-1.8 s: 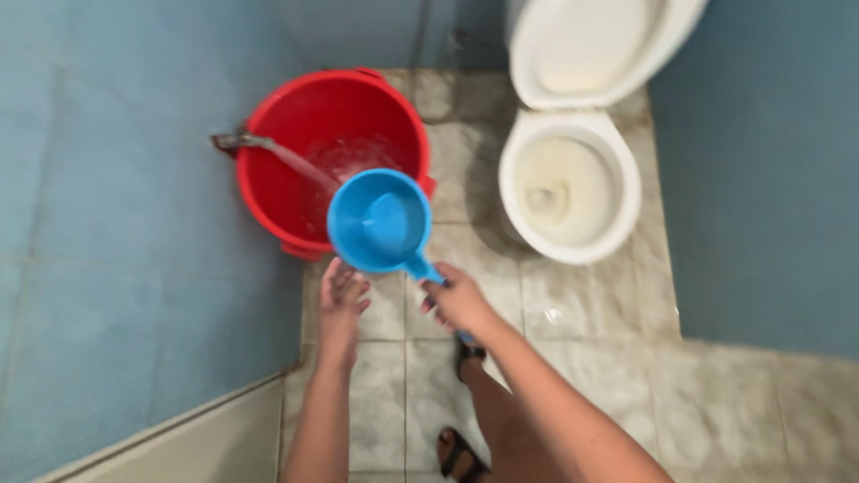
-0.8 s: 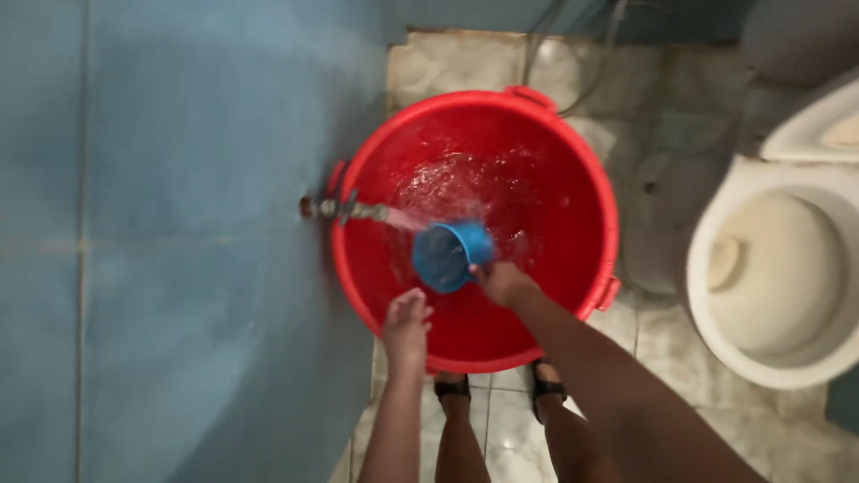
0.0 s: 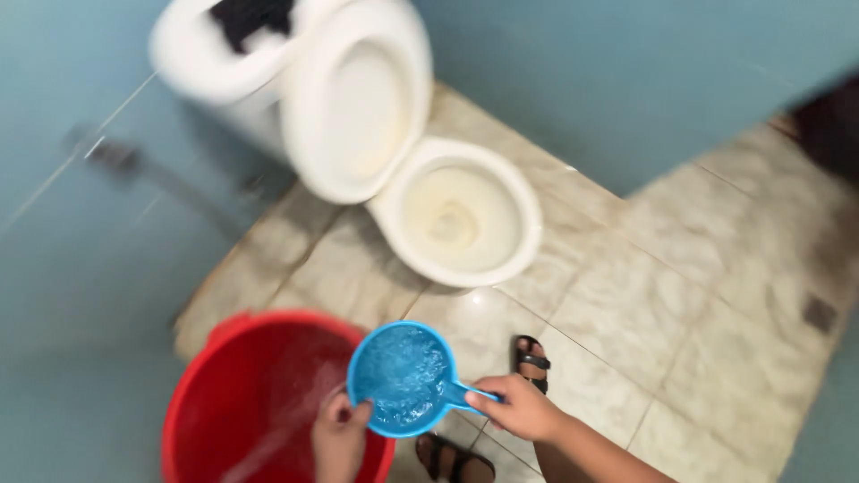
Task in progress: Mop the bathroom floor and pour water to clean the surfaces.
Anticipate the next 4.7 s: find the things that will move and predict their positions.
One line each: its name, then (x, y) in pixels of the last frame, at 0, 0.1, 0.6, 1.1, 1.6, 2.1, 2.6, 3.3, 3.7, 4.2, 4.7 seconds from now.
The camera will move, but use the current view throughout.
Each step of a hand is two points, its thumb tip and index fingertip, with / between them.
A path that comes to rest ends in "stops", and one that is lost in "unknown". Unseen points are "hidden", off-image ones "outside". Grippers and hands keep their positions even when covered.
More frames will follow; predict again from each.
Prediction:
blue plastic water dipper: (404, 380) (445, 368) (643, 361) outside outside outside outside (804, 328) (832, 301) (842, 245) (843, 221)
left hand: (367, 403)/(359, 410) (402, 381)/(389, 390) (621, 345)/(608, 331) (696, 390)/(682, 383) outside outside outside (645, 264)/(647, 256) (673, 211)/(670, 207) (636, 232)/(626, 228) (678, 268)/(674, 288)
right hand: (467, 397)/(470, 409) (505, 397)/(508, 414) (664, 426)/(642, 427) outside outside outside outside (731, 358)/(747, 355) (788, 333)/(781, 324) (747, 270)/(767, 268) (746, 283)/(763, 271)

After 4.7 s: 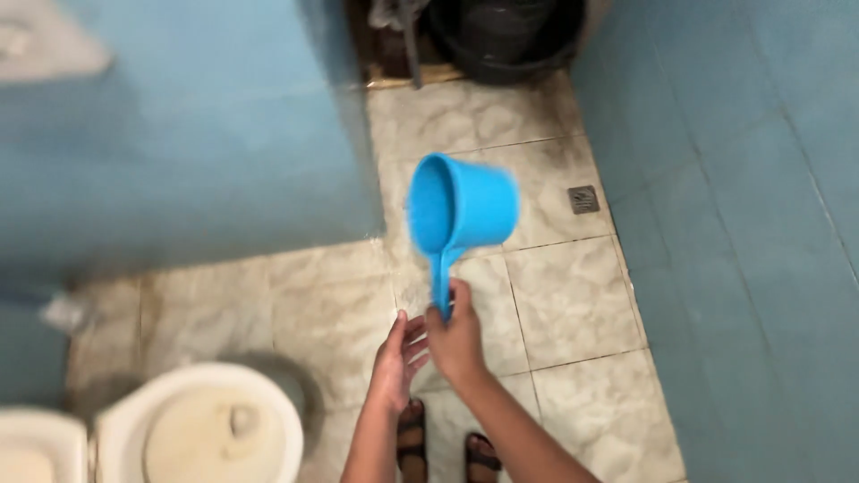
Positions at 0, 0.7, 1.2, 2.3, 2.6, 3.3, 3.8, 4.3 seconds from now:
blue plastic water dipper: (460, 207) outside outside outside (316, 401) (418, 169) (397, 96) (395, 43)
left hand: (399, 317)/(424, 321) outside outside outside (344, 477)/outside (430, 214)/(427, 229) (427, 123)/(429, 129) (423, 69)/(423, 74)
right hand: (434, 307)/(442, 285) outside (202, 463)/(199, 441) (381, 419)/(378, 415) (501, 352)/(495, 352) (575, 208)/(567, 210) (604, 111)/(595, 117) (594, 78)/(586, 87)

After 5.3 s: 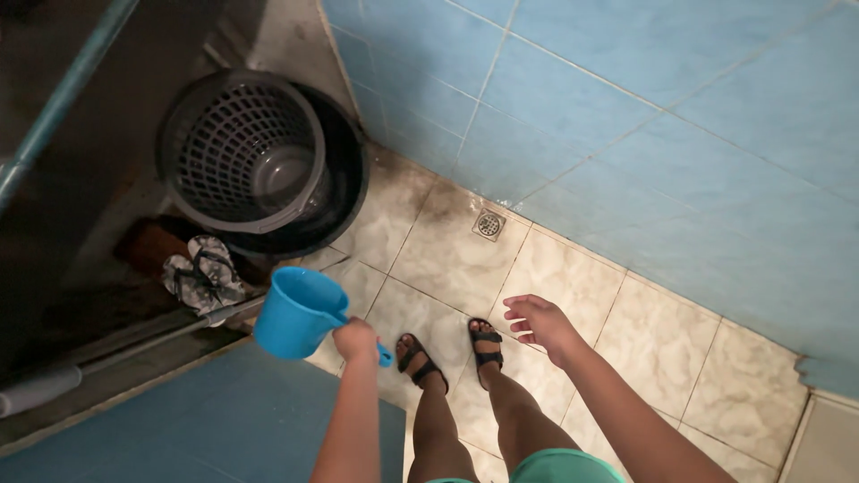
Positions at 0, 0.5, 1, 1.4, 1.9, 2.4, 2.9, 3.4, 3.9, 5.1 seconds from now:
blue plastic water dipper: (301, 313) (337, 287) (432, 249) (487, 252) (478, 241) (462, 234) (468, 216) (452, 224) (457, 220) (459, 223)
left hand: (361, 317)/(361, 321) (364, 308)/(372, 318) (426, 281)/(452, 299) (417, 317)/(419, 299) (307, 269)/(304, 277) (287, 235)/(283, 248) (271, 224)/(271, 237) (273, 214)/(284, 232) (274, 210)/(275, 223) (301, 183)/(300, 184)
right hand: (513, 305)/(505, 306) (503, 308)/(495, 308) (437, 283)/(434, 310) (485, 291)/(481, 296) (448, 288)/(451, 293) (432, 270)/(434, 271) (450, 250)/(448, 249) (411, 265)/(426, 264) (417, 272)/(454, 257) (416, 272)/(450, 258)

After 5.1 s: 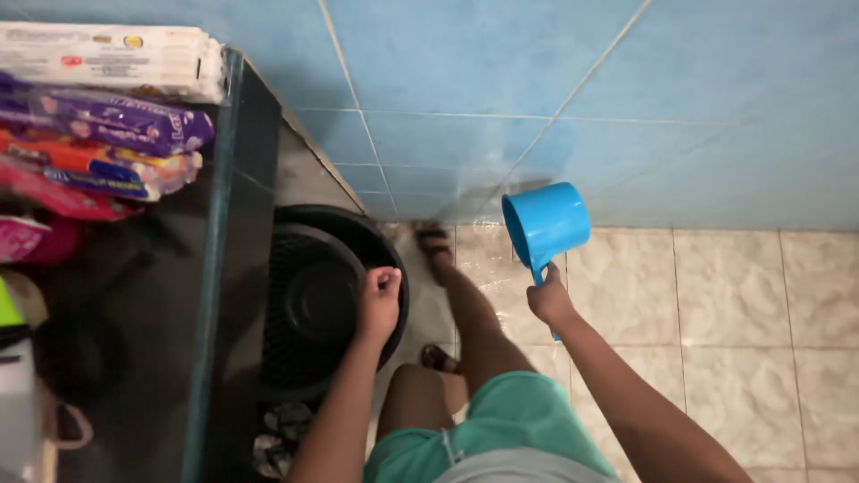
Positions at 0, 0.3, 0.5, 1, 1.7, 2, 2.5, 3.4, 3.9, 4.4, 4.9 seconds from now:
blue plastic water dipper: (545, 225) (575, 226) (587, 234) (570, 223) (552, 217) (590, 230) (597, 237) (646, 217) (639, 211) (624, 202) (623, 215)
left hand: (397, 272)/(391, 273) (405, 280)/(399, 281) (412, 275)/(408, 274) (390, 284)/(387, 285) (401, 268)/(393, 266) (407, 256)/(398, 252) (413, 254)/(404, 249) (445, 239)/(440, 240) (455, 235)/(451, 234) (459, 229)/(449, 227) (449, 213)/(440, 212)
right hand: (535, 290)/(553, 260) (553, 287)/(566, 263) (571, 296)/(580, 273) (553, 284)/(564, 262) (540, 285)/(538, 270) (567, 296)/(571, 281) (567, 304)/(571, 289) (644, 279)/(639, 267) (639, 272)/(634, 267) (606, 254)/(603, 253) (598, 261)/(596, 262)

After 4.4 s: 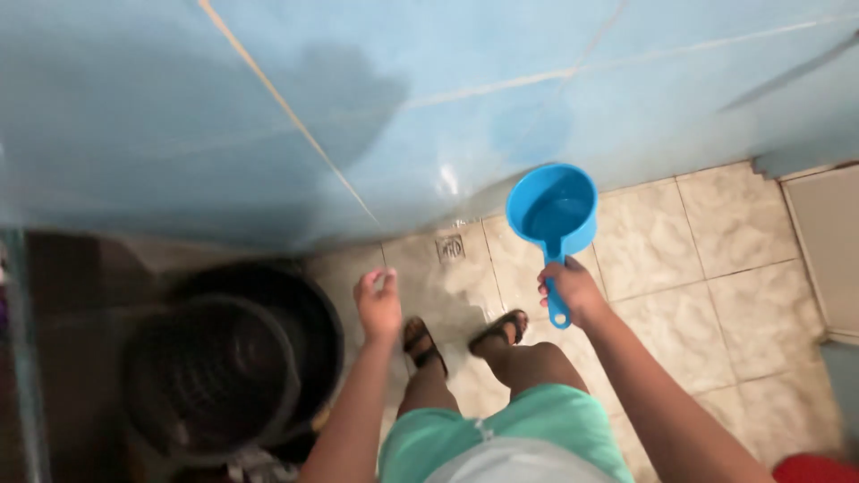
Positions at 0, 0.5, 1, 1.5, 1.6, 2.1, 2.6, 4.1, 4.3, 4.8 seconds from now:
blue plastic water dipper: (552, 212) (553, 225) (550, 221) (598, 212) (603, 210) (628, 255) (734, 310) outside outside outside
left hand: (390, 274)/(381, 273) (373, 261)/(366, 260) (363, 260)/(357, 260) (391, 245)/(386, 242) (403, 239)/(397, 236) (436, 231)/(429, 229) (510, 244)/(502, 243) outside outside outside
right hand: (545, 270)/(543, 269) (538, 279)/(538, 280) (538, 284)/(538, 284) (568, 265)/(569, 262) (568, 262)/(569, 263) (592, 302)/(588, 302) (684, 347)/(676, 340) outside outside outside

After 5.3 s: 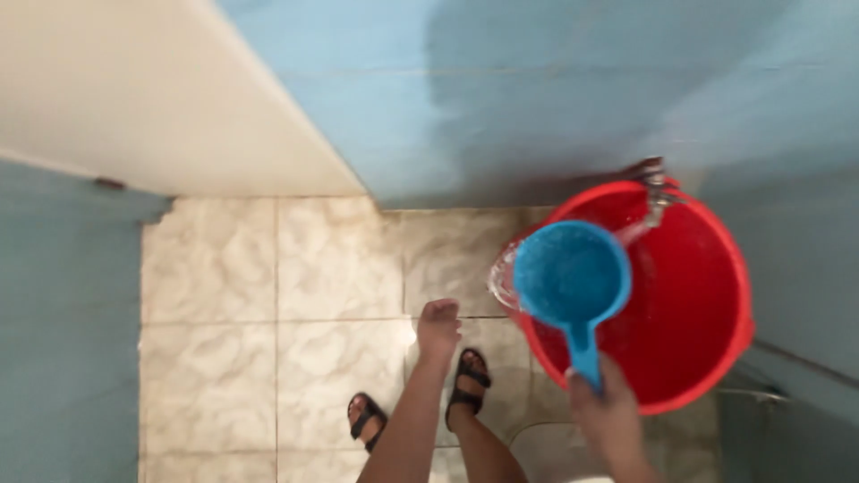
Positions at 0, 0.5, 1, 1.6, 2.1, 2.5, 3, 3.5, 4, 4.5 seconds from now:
blue plastic water dipper: (572, 278) (614, 235) (596, 225) (591, 288) (561, 299) (458, 328) (307, 393) (280, 427) (261, 391) (584, 323)
left hand: (454, 316)/(451, 302) (392, 340)/(392, 341) (395, 343)/(396, 347) (402, 336)/(402, 338) (425, 335)/(424, 336) (389, 363)/(375, 361) (291, 471)/(287, 472) outside outside (360, 418)/(361, 417)
right hand: (572, 376)/(581, 357) (580, 317)/(588, 306) (552, 335)/(568, 320) (554, 333)/(557, 331) (571, 373)/(567, 386) (489, 431)/(492, 389) (375, 452)/(379, 448) outside/(328, 471) (304, 479)/(314, 473) (539, 397)/(551, 385)

